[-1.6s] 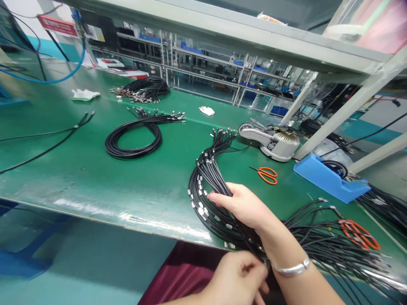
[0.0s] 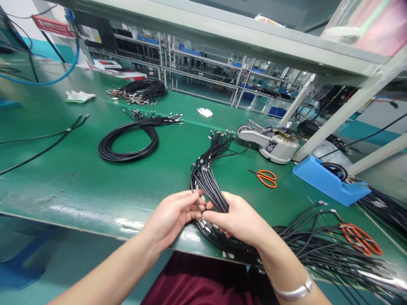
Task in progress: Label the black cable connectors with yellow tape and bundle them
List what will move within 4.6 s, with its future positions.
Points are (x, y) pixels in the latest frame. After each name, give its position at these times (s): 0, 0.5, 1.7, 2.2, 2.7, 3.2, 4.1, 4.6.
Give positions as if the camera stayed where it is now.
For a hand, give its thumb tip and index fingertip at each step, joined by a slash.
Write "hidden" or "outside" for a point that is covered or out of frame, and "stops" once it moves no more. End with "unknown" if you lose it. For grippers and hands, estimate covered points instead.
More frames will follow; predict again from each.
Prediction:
left hand: (200, 193)/(204, 194) (231, 226)/(230, 237) (207, 203)/(204, 209) (196, 175)/(199, 175) (208, 192)/(210, 192) (224, 220)/(226, 230) (205, 207)/(213, 214) (213, 213)/(211, 216)
right hand: (206, 215)/(210, 211) (210, 211)/(216, 213) (212, 213)/(212, 208) (218, 217)/(217, 212) (210, 208)/(208, 206) (210, 206)/(217, 209) (209, 216)/(210, 209) (210, 216)/(212, 209)

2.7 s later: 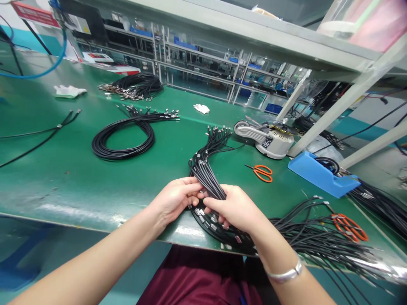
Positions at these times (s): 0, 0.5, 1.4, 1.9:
left hand: (205, 188)/(207, 188) (221, 214)/(223, 224) (202, 203)/(210, 209) (210, 208)/(208, 211)
right hand: (207, 203)/(205, 201) (207, 201)/(214, 204) (206, 211)/(207, 204) (208, 211)/(209, 204)

